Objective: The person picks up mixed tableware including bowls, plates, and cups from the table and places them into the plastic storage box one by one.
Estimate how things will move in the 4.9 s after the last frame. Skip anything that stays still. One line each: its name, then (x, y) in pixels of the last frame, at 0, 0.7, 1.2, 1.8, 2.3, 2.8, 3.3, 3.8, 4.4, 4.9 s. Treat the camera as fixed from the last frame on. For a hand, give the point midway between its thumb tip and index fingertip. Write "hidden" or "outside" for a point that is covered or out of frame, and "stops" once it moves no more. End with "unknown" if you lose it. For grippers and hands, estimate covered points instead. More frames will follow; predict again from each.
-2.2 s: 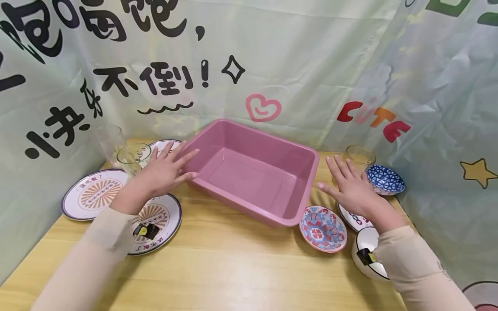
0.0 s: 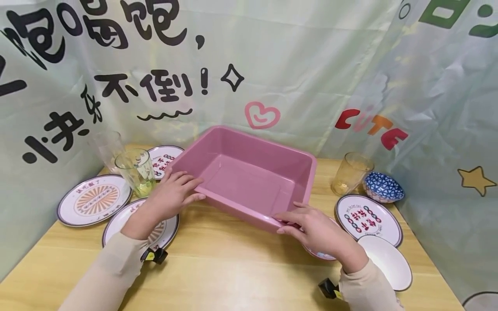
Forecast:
left hand: (207, 188) (208, 193) (212, 198) (218, 203) (221, 205) (220, 209) (214, 198) (197, 174) (183, 172) (158, 183)
right hand: (279, 227) (295, 223) (302, 221) (310, 218) (313, 217) (313, 220) (314, 211) (324, 197) (324, 189) (328, 187)

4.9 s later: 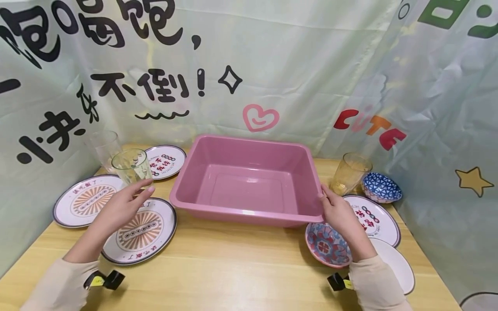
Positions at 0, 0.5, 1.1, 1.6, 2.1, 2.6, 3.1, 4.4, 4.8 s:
white plate with orange sunburst: (138, 231) (138, 231) (138, 231) (138, 231) (138, 231) (140, 231) (139, 228) (125, 195) (124, 183)
left hand: (155, 184) (134, 198) (117, 216) (115, 222) (110, 224) (109, 228) (106, 224) (87, 189) (86, 176)

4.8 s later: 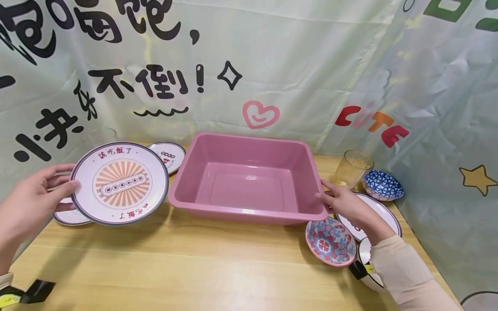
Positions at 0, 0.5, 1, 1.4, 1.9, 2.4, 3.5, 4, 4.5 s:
white plate with orange sunburst: (120, 183) (133, 170) (151, 165) (166, 161) (194, 156) (216, 152) (238, 144) stops
left hand: (83, 175) (93, 161) (113, 156) (132, 152) (164, 144) (187, 139) (213, 133) (215, 132) (217, 134)
right hand: (321, 186) (322, 186) (324, 182) (318, 171) (298, 161) (284, 152) (273, 142) (270, 140) (268, 142)

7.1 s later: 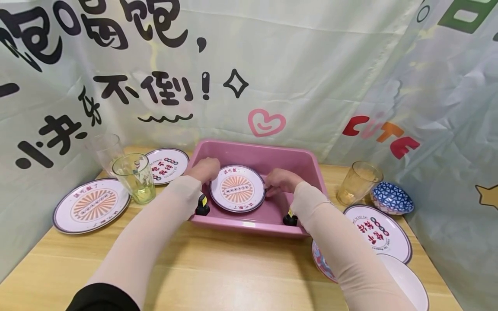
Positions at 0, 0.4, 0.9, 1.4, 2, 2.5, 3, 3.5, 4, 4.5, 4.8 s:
left hand: (215, 174) (216, 175) (216, 176) (214, 174) (215, 168) (212, 161) (201, 159) (182, 159) (147, 159) (107, 166) (94, 168)
right hand: (268, 189) (267, 190) (267, 190) (267, 186) (278, 171) (293, 165) (310, 172) (325, 182) (331, 193) stops

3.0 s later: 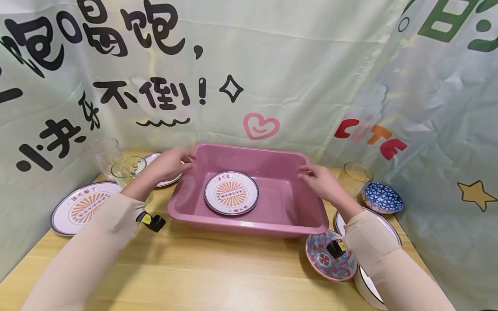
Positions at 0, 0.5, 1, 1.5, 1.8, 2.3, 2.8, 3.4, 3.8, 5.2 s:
left hand: (198, 161) (180, 161) (145, 160) (106, 167) (93, 170) (70, 185) (63, 203) (53, 214) (55, 216) (52, 197)
right hand: (303, 172) (317, 181) (323, 192) (323, 193) (324, 194) (326, 194) (325, 194) (325, 200) stops

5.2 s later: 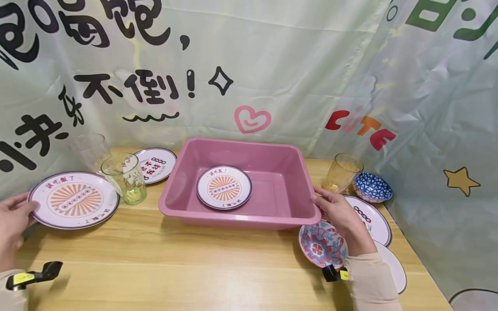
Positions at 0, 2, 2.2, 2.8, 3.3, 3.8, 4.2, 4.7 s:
white plate with orange sunburst: (74, 200) hidden hidden (75, 121) (109, 123) (135, 126) (152, 128) (169, 131)
right hand: (317, 191) (317, 193) (317, 193) (317, 193) (317, 192) (318, 192) (319, 190) (323, 180)

